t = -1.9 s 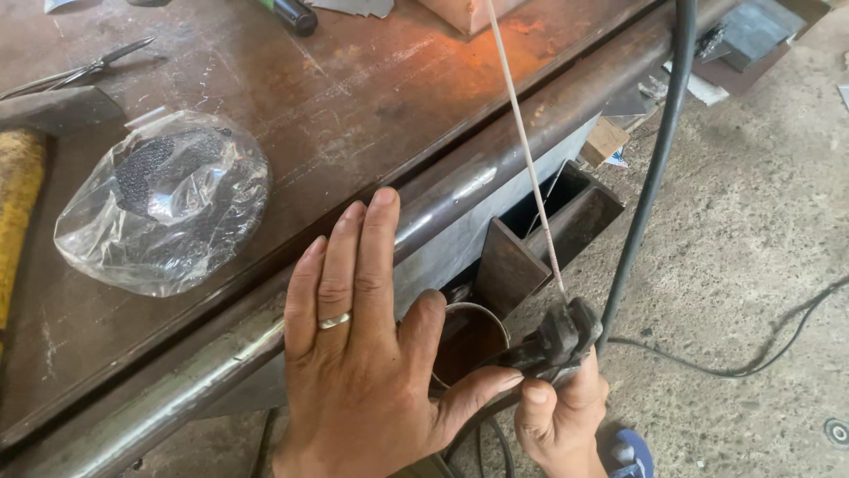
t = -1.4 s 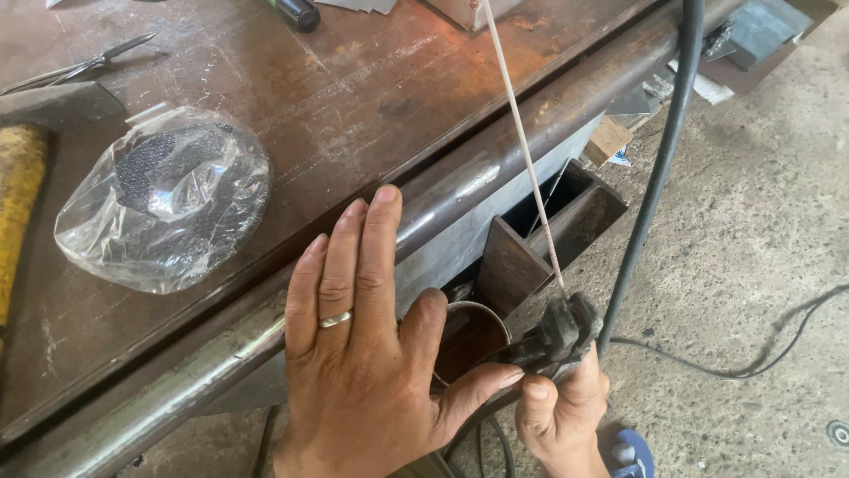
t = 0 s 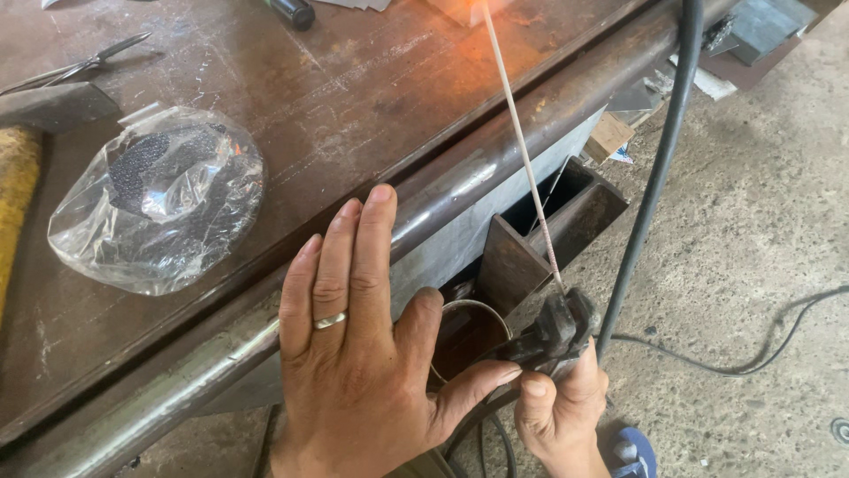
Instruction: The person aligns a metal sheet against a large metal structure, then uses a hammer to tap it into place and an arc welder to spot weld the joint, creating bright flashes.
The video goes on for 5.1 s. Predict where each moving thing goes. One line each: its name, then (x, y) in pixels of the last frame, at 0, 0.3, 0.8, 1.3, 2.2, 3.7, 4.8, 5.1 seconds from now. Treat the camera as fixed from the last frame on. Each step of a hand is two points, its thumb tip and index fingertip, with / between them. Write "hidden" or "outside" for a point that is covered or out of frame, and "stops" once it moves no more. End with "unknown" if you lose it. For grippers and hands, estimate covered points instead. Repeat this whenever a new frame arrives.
black electrode holder with welding rod: (560, 332) (564, 341) (554, 344) (562, 348) (547, 333) (553, 346) stops
left hand: (517, 366)/(410, 312) (514, 377)/(418, 312) (504, 376)/(402, 318) (508, 384)/(406, 322) (490, 360)/(403, 308) (496, 379)/(395, 322) (489, 377)/(387, 325) (490, 374)/(390, 323)
right hand: (530, 375)/(551, 315) (534, 384)/(566, 316) (524, 387)/(545, 331) (533, 390)/(564, 324) (519, 370)/(561, 309) (521, 389)/(539, 337) (519, 390)/(537, 337) (517, 387)/(544, 321)

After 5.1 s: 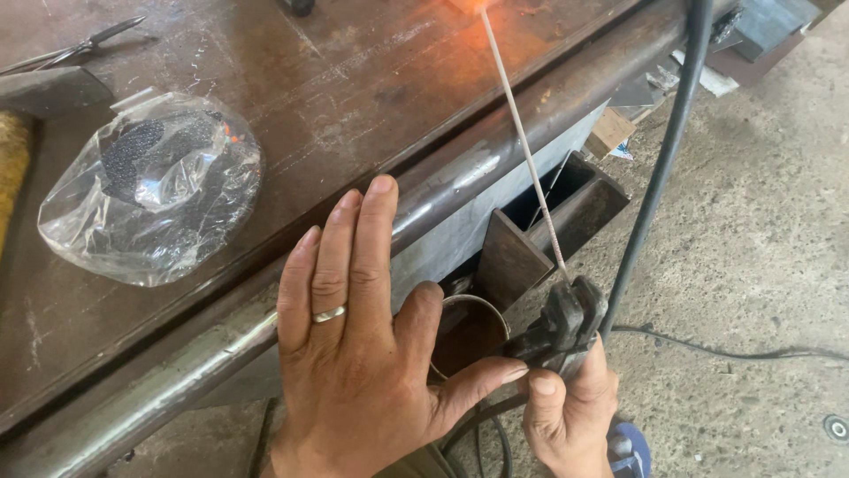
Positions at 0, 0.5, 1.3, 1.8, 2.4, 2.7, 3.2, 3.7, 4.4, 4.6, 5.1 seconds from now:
black electrode holder with welding rod: (570, 325) (575, 333) (573, 324) (574, 331) (575, 325) (580, 331) (562, 319) (560, 317) (559, 315) (555, 315) (563, 310)
left hand: (523, 363)/(409, 307) (520, 372)/(411, 303) (513, 365)/(409, 312) (517, 373)/(404, 303) (511, 367)/(399, 308) (516, 376)/(402, 298) (483, 361)/(380, 295) (483, 349)/(379, 286) (477, 358)/(371, 297) (472, 356)/(368, 293) (475, 348)/(374, 279)
right hand: (540, 371)/(565, 302) (544, 376)/(562, 317) (544, 371)/(567, 307) (544, 376)/(563, 320) (540, 374)/(569, 302) (550, 373)/(576, 305) (529, 371)/(546, 309) (528, 364)/(563, 290) (526, 369)/(544, 307) (523, 370)/(540, 308) (530, 365)/(561, 290)

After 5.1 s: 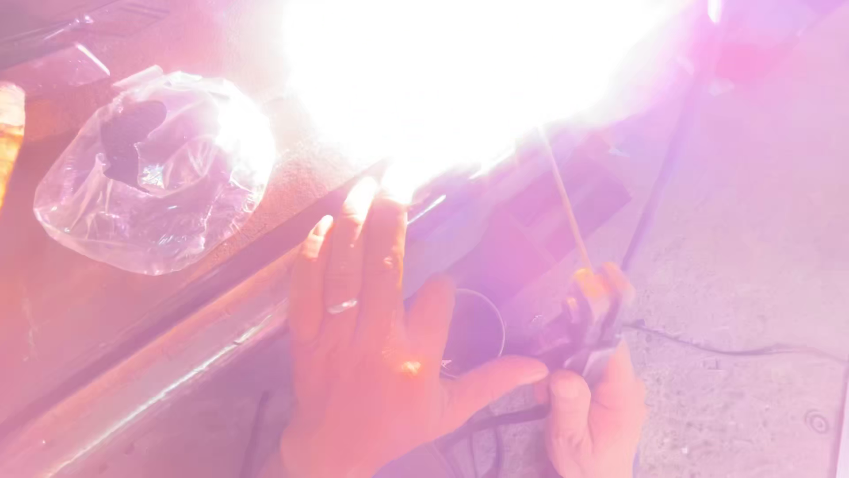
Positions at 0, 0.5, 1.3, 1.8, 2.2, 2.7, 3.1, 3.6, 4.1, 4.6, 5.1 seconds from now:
black electrode holder with welding rod: (594, 323) (585, 325) (584, 321) (580, 319) (585, 314) (591, 327) (586, 317) (586, 324) (586, 316) (580, 309) (606, 347)
left hand: (538, 356)/(426, 290) (525, 370)/(410, 304) (514, 365)/(409, 295) (509, 366)/(399, 308) (516, 366)/(406, 301) (512, 384)/(409, 301) (510, 374)/(405, 308) (507, 378)/(406, 304) (507, 373)/(404, 312) (509, 360)/(395, 315) (518, 401)/(404, 303)
right hand: (567, 373)/(589, 304) (555, 375)/(568, 317) (556, 369)/(578, 300) (550, 377)/(565, 313) (553, 375)/(567, 312) (564, 383)/(577, 318) (556, 376)/(569, 316) (558, 385)/(574, 318) (557, 378)/(566, 328) (554, 373)/(578, 298) (576, 396)/(578, 345)

